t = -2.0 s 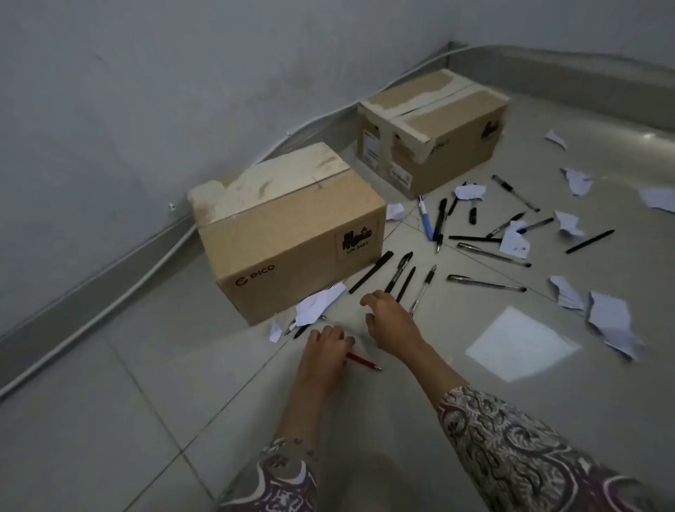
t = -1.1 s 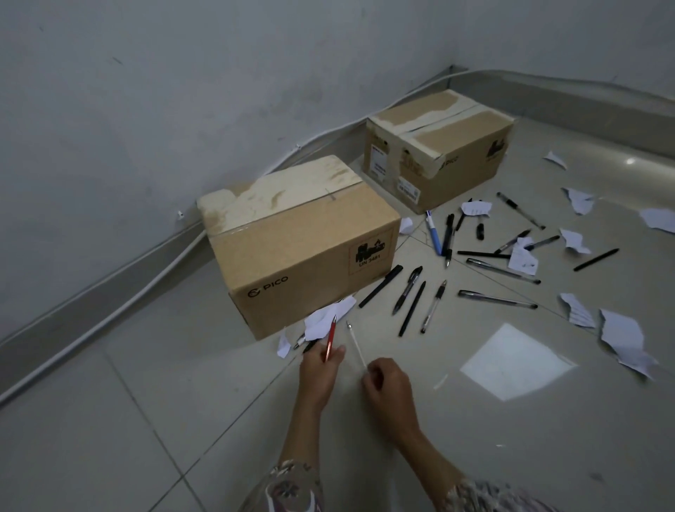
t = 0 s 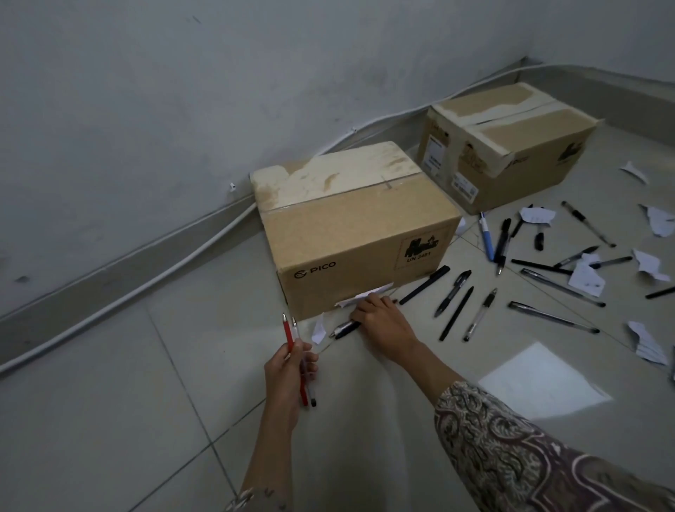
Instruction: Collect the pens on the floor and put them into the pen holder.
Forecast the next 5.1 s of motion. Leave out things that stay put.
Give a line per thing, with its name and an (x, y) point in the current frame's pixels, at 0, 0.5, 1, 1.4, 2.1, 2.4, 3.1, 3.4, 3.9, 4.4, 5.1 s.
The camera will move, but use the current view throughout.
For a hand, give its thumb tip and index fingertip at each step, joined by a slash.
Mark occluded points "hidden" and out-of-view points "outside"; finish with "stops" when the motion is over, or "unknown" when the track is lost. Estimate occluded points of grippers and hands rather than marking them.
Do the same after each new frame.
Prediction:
red pencil: (294, 357) (311, 333) (363, 343) (430, 306) outside hidden hidden hidden hidden hidden hidden
slim clear pen: (304, 362) (323, 354) (378, 326) (423, 302) outside hidden hidden hidden hidden hidden hidden
black pen and white pen pair: (346, 328) (358, 330) (393, 349) (453, 341) outside hidden hidden hidden hidden hidden hidden
left hand: (298, 341)/(312, 348) (323, 333)/(335, 342) (386, 330)/(382, 339) (456, 310)/(456, 315) outside unknown
right hand: (366, 336)/(358, 335) (369, 338)/(376, 343) (389, 346)/(383, 343) (451, 331)/(452, 333) outside unknown

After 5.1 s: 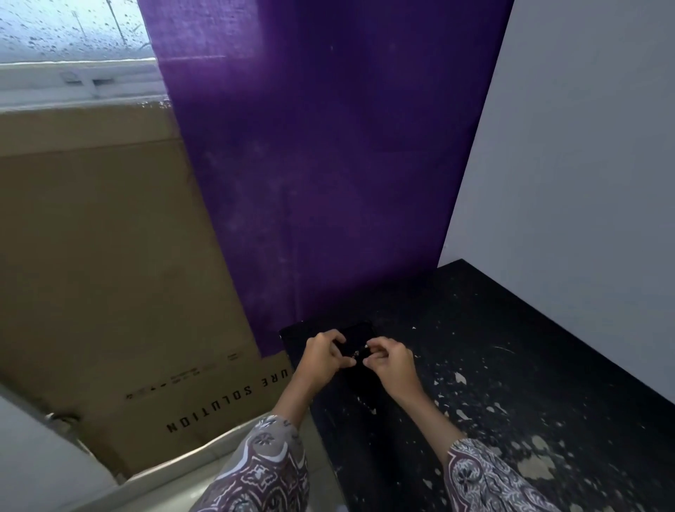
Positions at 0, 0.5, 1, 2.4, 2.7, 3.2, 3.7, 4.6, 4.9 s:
left hand: (354, 360)/(346, 342) (333, 389)/(322, 375) outside unknown
right hand: (368, 358)/(367, 343) (370, 389)/(372, 370) outside unknown

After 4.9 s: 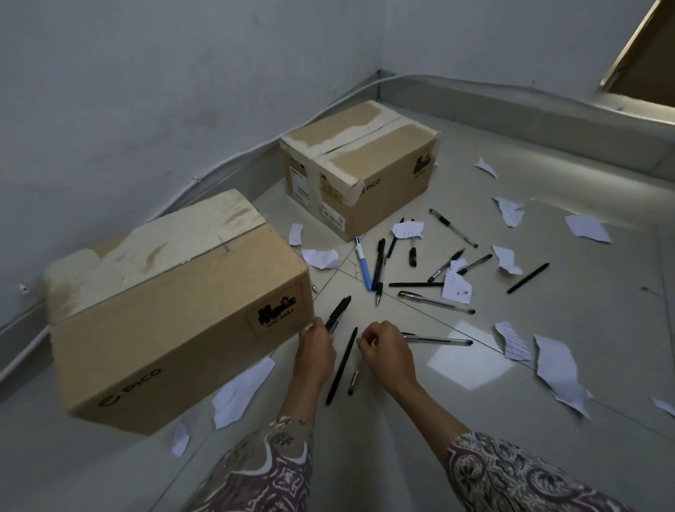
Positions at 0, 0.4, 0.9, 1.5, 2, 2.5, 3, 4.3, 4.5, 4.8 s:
thick black pen: (333, 317) (314, 327) (311, 328) (313, 328) (317, 322) (339, 322) (363, 191) hidden hidden hidden
black gel pen with clip: (340, 316) (320, 324) (318, 324) (322, 325) (326, 318) (347, 314) (365, 218) hidden hidden hidden
thin black pen: (342, 365) (338, 364) (353, 345) (361, 337) (356, 340) (361, 319) (409, 215) hidden hidden hidden
clear pen with black grip: (355, 376) (353, 385) (358, 362) (364, 336) (353, 337) (366, 316) (418, 213) hidden hidden hidden
left hand: (327, 333)/(321, 321) (305, 346)/(306, 344) (302, 345)/(304, 341) (310, 344)/(319, 339) (317, 340)/(328, 333) (344, 320)/(352, 322) (371, 221)/(373, 217) unknown
right hand: (362, 336)/(363, 340) (341, 342)/(354, 344) (349, 334)/(356, 340) (371, 350)/(371, 339) (373, 345)/(369, 343) (357, 310)/(363, 313) (410, 201)/(412, 210) unknown

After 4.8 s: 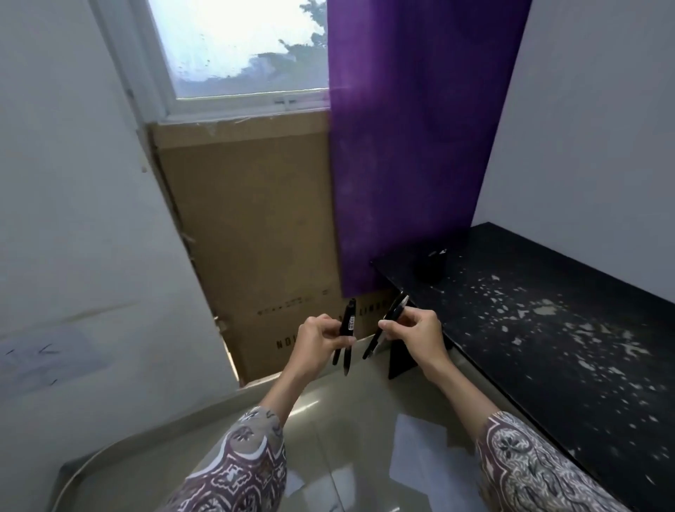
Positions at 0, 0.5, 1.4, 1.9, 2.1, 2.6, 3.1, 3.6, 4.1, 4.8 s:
thick black pen: (343, 333) (405, 239) hidden hidden hidden hidden hidden hidden hidden hidden
black gel pen with clip: (350, 334) (412, 241) hidden hidden hidden hidden hidden hidden hidden hidden
thin black pen: (384, 326) (447, 241) hidden hidden hidden hidden hidden hidden hidden hidden
clear pen with black grip: (390, 323) (452, 238) hidden hidden hidden hidden hidden hidden hidden hidden
left hand: (355, 342)/(353, 340) (420, 252)/(420, 245) (436, 250)/(425, 237) (421, 257)/(408, 246) (402, 278)/(389, 271) (293, 392)/(279, 387) outside outside outside outside
right hand: (379, 322)/(382, 325) (442, 241)/(446, 243) (445, 248)/(446, 236) (435, 250)/(437, 240) (419, 270)/(421, 260) (342, 368)/(348, 353) (243, 503)/(246, 474) outside outside outside

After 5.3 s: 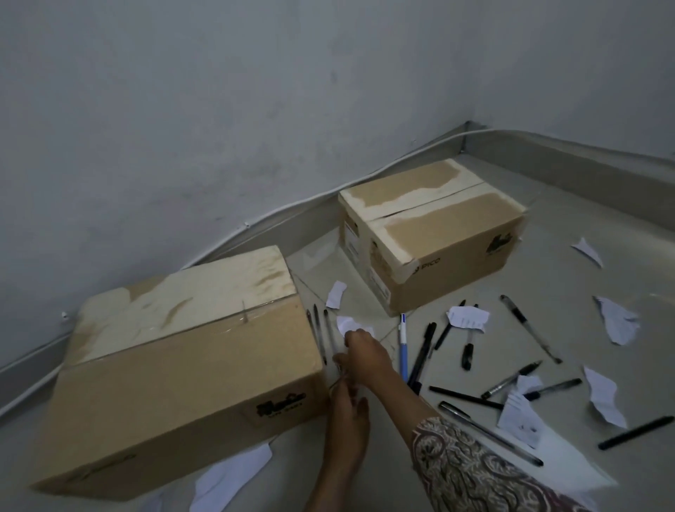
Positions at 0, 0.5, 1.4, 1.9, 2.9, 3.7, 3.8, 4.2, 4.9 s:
clear pen with black end: (330, 334) (341, 343) (319, 273) (282, 279) (379, 307) (397, 326) (399, 329) (399, 326) (443, 270)
pair of grey pens: (315, 331) (315, 331) hidden hidden hidden (473, 352) (475, 351) (467, 342) (490, 290)
blue and white pen: (403, 347) (403, 347) (403, 347) (403, 347) (403, 347) (404, 331) (407, 331) (399, 324) (450, 280)
left hand: (361, 390)/(357, 374) (351, 374)/(364, 376) (330, 298)/(342, 300) (286, 288)/(298, 274) (382, 317)/(387, 325) (403, 349)/(397, 350) (402, 347)/(396, 349) (388, 340)/(381, 339) (453, 278)/(462, 287)
right hand: (336, 351)/(346, 332) (357, 366)/(361, 371) (338, 339)/(337, 333) (322, 336)/(321, 338) (386, 337)/(406, 357) (488, 381)/(481, 381) (487, 378)/(480, 378) (475, 356)/(471, 374) (495, 276)/(488, 282)

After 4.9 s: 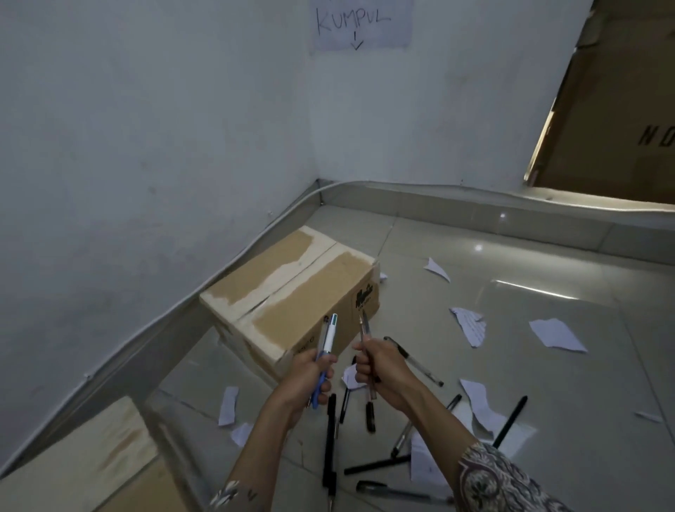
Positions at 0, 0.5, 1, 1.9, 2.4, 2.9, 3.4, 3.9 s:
clear pen with black end: (322, 343) (378, 93) hidden hidden hidden hidden hidden hidden
pair of grey pens: (366, 348) (462, 84) hidden hidden hidden hidden hidden hidden
blue and white pen: (325, 359) (390, 115) hidden hidden hidden hidden hidden hidden
left hand: (327, 355)/(337, 363) (401, 89)/(424, 119) unknown
right hand: (363, 339)/(357, 349) (442, 60)/(404, 97) unknown

